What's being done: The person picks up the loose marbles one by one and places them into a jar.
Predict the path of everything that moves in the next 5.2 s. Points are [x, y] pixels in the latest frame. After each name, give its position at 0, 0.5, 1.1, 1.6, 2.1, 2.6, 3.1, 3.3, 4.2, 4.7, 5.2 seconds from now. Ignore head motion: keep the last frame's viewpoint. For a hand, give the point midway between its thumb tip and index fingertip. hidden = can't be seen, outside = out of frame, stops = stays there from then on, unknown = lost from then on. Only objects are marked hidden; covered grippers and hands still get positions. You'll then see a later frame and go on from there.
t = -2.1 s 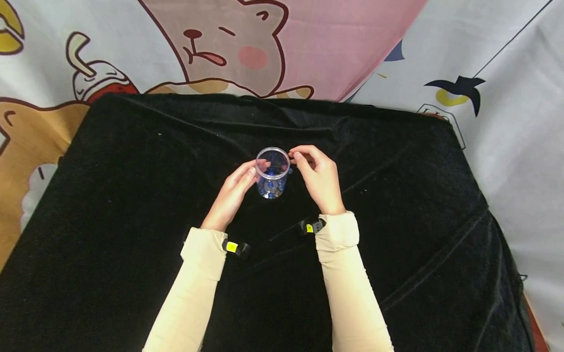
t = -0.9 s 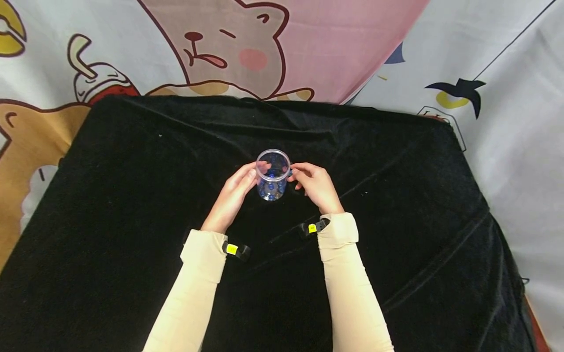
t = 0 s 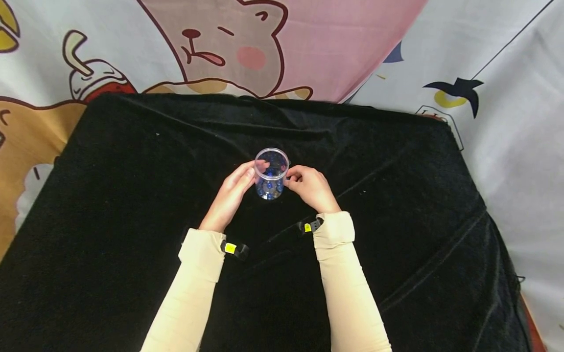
blue glass marble: [287, 177] [287, 174] [288, 163] [286, 156] [287, 152] [284, 150] [268, 153] [268, 153] hidden hidden hidden
right hand: [291, 179] [293, 175] [294, 162] [293, 155] [295, 150] [291, 148] [275, 154] [275, 154] [276, 155] [282, 148] [306, 144]

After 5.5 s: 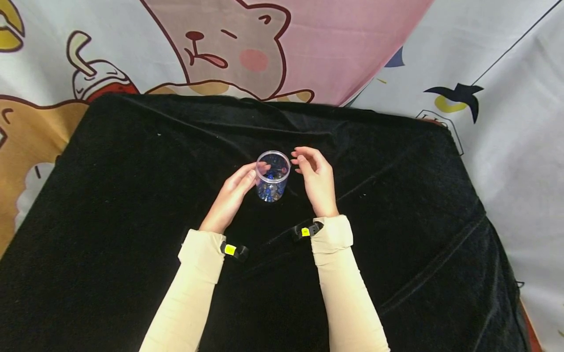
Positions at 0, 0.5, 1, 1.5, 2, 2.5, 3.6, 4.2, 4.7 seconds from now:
dark glass marble: hidden hidden hidden [289, 175] [289, 176] [288, 177] [290, 166] [287, 155] [285, 152]
right hand: [303, 152] [292, 165] [290, 171] [291, 176] [294, 180] [293, 178] [292, 165] [294, 154] [293, 151]

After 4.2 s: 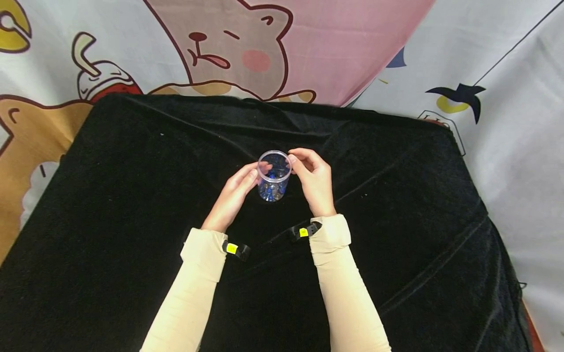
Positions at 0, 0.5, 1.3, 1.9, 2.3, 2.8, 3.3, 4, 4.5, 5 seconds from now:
right hand: [296, 154] [295, 150] [289, 154] [288, 153] [292, 151] [306, 151] [304, 158] [289, 168] [289, 173] [289, 177]

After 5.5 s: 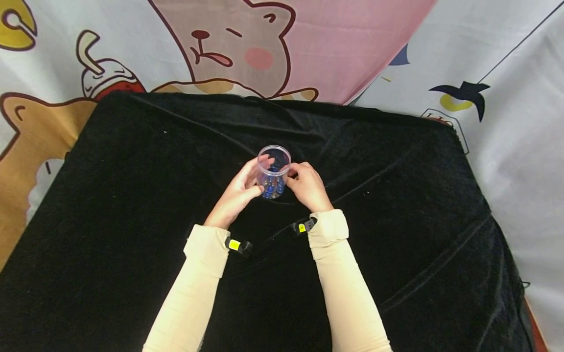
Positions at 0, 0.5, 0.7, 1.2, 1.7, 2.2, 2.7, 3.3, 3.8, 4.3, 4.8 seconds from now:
gray glass marble: hidden [285, 174] [286, 173] [285, 167] [288, 160] [291, 151] [286, 150] [280, 152] stops
right hand: [291, 177] [290, 175] [290, 173] [292, 167] [294, 159] [296, 151] [292, 149] [286, 152] stops

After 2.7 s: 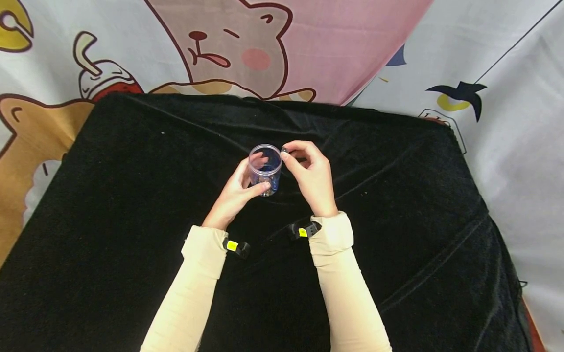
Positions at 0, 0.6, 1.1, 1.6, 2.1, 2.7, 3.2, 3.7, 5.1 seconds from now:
right hand: [289, 150] [284, 153] [282, 153] [283, 153] [282, 153] [287, 150] [289, 157] [295, 162] [293, 169]

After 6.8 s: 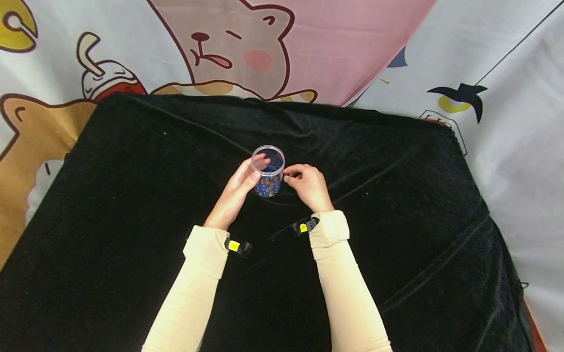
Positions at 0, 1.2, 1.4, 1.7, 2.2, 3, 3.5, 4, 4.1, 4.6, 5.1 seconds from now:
amber glass marble: [285, 175] [287, 156] [288, 151] [287, 148] [281, 150] [276, 153] [275, 155] [275, 155] [275, 155] [275, 156] hidden
right hand: [291, 174] [293, 156] [293, 151] [293, 148] [286, 149] [280, 155] stops

